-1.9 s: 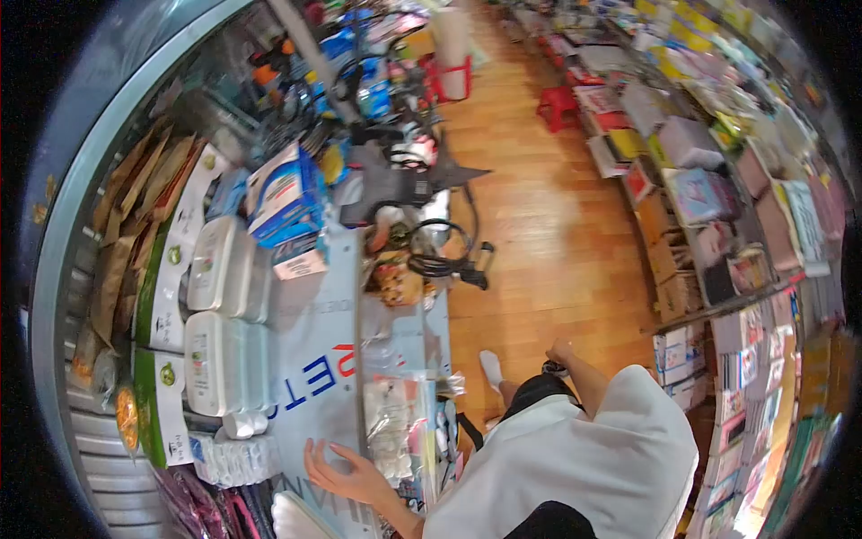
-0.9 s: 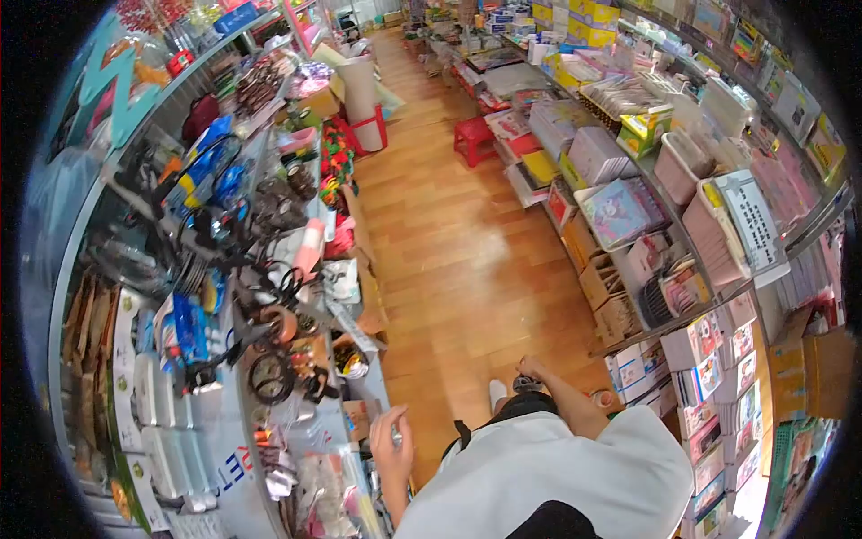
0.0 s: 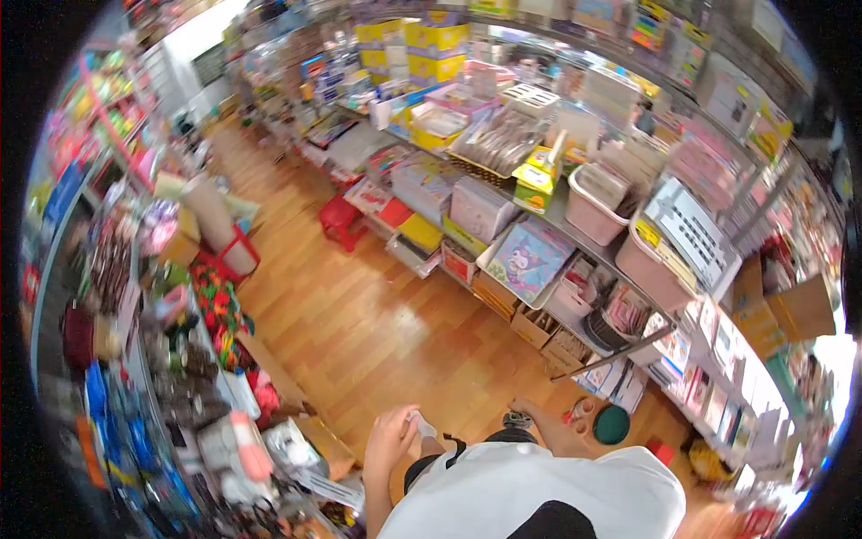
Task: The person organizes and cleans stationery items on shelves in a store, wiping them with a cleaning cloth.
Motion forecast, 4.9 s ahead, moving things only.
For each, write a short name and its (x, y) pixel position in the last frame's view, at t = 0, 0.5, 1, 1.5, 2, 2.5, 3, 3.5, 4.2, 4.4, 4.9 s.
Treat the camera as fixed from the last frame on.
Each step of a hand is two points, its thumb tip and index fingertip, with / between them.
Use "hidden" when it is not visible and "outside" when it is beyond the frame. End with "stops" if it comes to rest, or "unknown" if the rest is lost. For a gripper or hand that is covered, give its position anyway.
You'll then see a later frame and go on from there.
grey cleaning cloth: (516, 420) (493, 424) (491, 414) (502, 348) (525, 306) (518, 223) (513, 207) (530, 212) (527, 204) stops
left hand: (417, 419)/(415, 409) (327, 318)/(327, 309) (380, 297)/(382, 288) (447, 214)/(451, 204) (502, 191)/(507, 197) (517, 172)/(521, 191) (516, 176)/(519, 187) (516, 192)/(514, 187) stops
right hand: (506, 407)/(509, 407) (488, 409)/(495, 412) (481, 395)/(486, 400) (497, 328)/(501, 332) (531, 276)/(528, 283) (540, 195)/(528, 197) (539, 186)/(526, 193) (543, 191)/(554, 199) (558, 191)/(547, 202) (560, 192)/(550, 202) (565, 190)/(554, 201)

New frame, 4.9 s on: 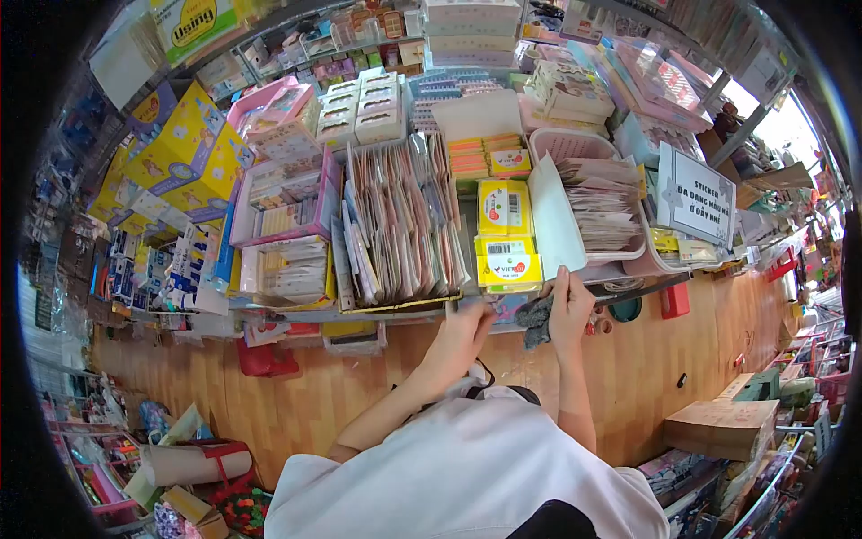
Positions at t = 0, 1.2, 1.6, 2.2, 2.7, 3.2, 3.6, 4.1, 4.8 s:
grey cleaning cloth: (536, 321) (536, 334) (534, 335) (527, 349) (525, 333) (531, 336) (537, 329) (552, 376) (385, 405)
left hand: (491, 319)/(485, 310) (462, 192)/(476, 173) (465, 175)/(477, 160) (356, 188)/(357, 171) (293, 265)/(292, 253) (494, 337)/(475, 293) (500, 337)/(479, 285) (491, 370)/(485, 330) (416, 411)/(393, 397)
right hand: (561, 271)/(551, 289) (564, 290)/(555, 305) (559, 291)/(554, 298) (532, 311)/(545, 282) (531, 288)/(542, 269) (515, 292)/(534, 257) (519, 287)/(532, 254) (523, 330)/(524, 314) (403, 404)/(373, 379)

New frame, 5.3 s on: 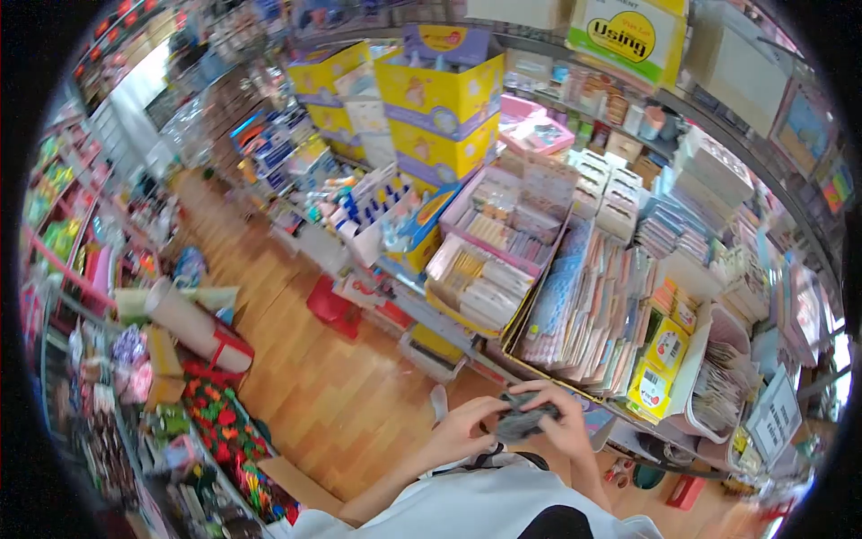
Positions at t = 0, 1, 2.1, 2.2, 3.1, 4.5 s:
grey cleaning cloth: (523, 418) (538, 380) (561, 362) (567, 365) (559, 337) (580, 249)
flat pastel blue and peach stationery packet: hidden (537, 232) (538, 226) (539, 231) (540, 205) (560, 201)
left hand: (503, 431)/(507, 405) (515, 231)/(517, 226) (525, 222)/(533, 218) (517, 229)/(530, 224) (530, 195)/(536, 191) (546, 184)/(569, 180)
right hand: (539, 420)/(525, 407) (553, 388)/(544, 374) (577, 373)/(564, 356) (582, 373)/(568, 358) (578, 351)/(558, 334) (567, 205)/(580, 184)

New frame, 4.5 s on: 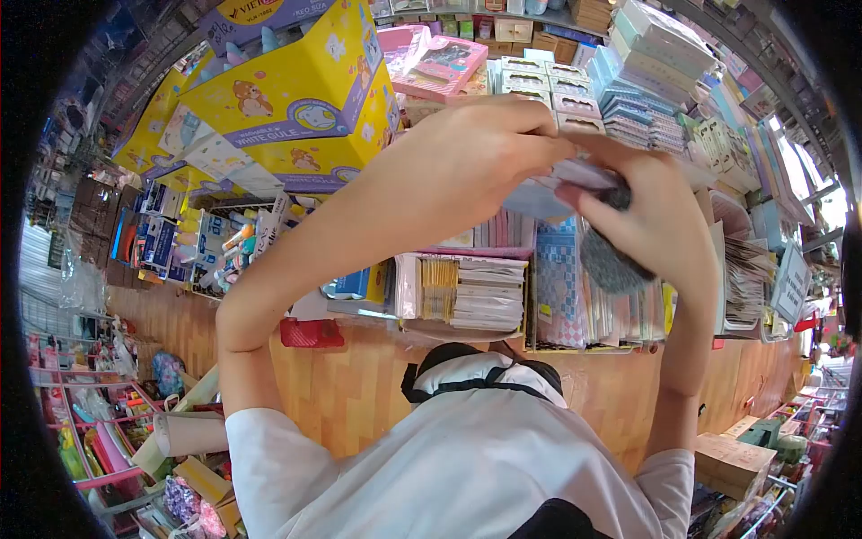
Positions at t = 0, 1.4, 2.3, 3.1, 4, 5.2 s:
grey cleaning cloth: (613, 253) (565, 214) (510, 235) (591, 176) (542, 170) (555, 169)
flat pastel blue and peach stationery packet: (559, 186) (448, 211) (422, 217) (439, 219) (437, 229) (437, 229)
left hand: (530, 167)/(567, 149) (367, 197)/(392, 165) (378, 249)/(398, 231) (399, 235)/(411, 232) (484, 191)/(488, 176) (484, 189)/(493, 169)
right hand: (572, 189)/(574, 142) (531, 184)/(513, 195) (470, 221)/(479, 232) (554, 110)/(553, 78) (512, 135)/(517, 112) (524, 127)/(521, 120)

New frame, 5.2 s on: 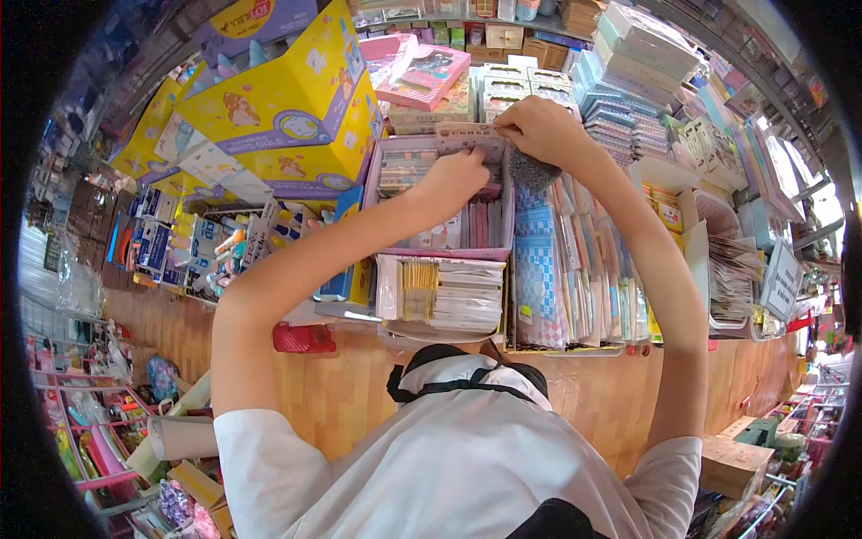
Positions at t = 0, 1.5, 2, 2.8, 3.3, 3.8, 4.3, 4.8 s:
grey cleaning cloth: (533, 172) (509, 51) (606, 286) (331, 380) (372, 371) (389, 344) (435, 333) (517, 369)
pink sticker box: (424, 75) (449, 41) (473, 201) (344, 312) (425, 367) (414, 378) (434, 372) (448, 288)
left hand: (465, 194)/(473, 174) (273, 380)/(274, 363) (442, 352)/(402, 261) (297, 356)/(331, 297) (329, 335)/(394, 304) (343, 359)/(397, 308) (375, 341)/(439, 299) (406, 294)/(404, 242)
right hand: (502, 132)/(499, 126) (491, 15)/(483, 26) (594, 211)/(569, 207) (331, 411)/(309, 356) (380, 395)/(334, 373) (390, 377)/(355, 347) (420, 359)/(408, 307) (465, 391)/(497, 336)

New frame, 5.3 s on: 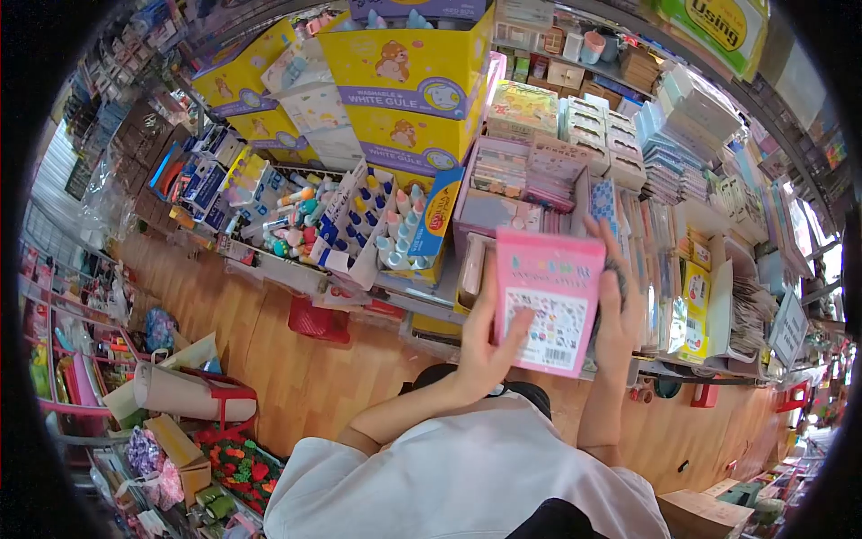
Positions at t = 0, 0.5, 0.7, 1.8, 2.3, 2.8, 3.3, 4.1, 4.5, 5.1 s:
grey cleaning cloth: (617, 283) (580, 246) (580, 264) (573, 296) (565, 321) (604, 291) (593, 326) (627, 293) (571, 315) (539, 332)
pink sticker box: (545, 302) (531, 306) (519, 297) (522, 350) (507, 261) (536, 302) (520, 300) (542, 315) (495, 255) (492, 243)
left hand: (525, 312)/(492, 255) (511, 324)/(482, 272) (497, 311)/(461, 262) (499, 352)/(511, 301) (480, 263)/(460, 228) (512, 305)/(495, 260) (478, 289)/(443, 240) (517, 313)/(506, 272) (451, 263)/(446, 241) (480, 295)/(446, 261)
right hand: (604, 272)/(599, 231) (584, 265)/(600, 219) (572, 282)/(588, 234) (579, 298)/(566, 266) (557, 331)/(581, 280) (607, 281)/(626, 241) (571, 344)/(578, 286) (614, 302)/(634, 253) (574, 308)/(593, 258) (531, 342)/(541, 286)

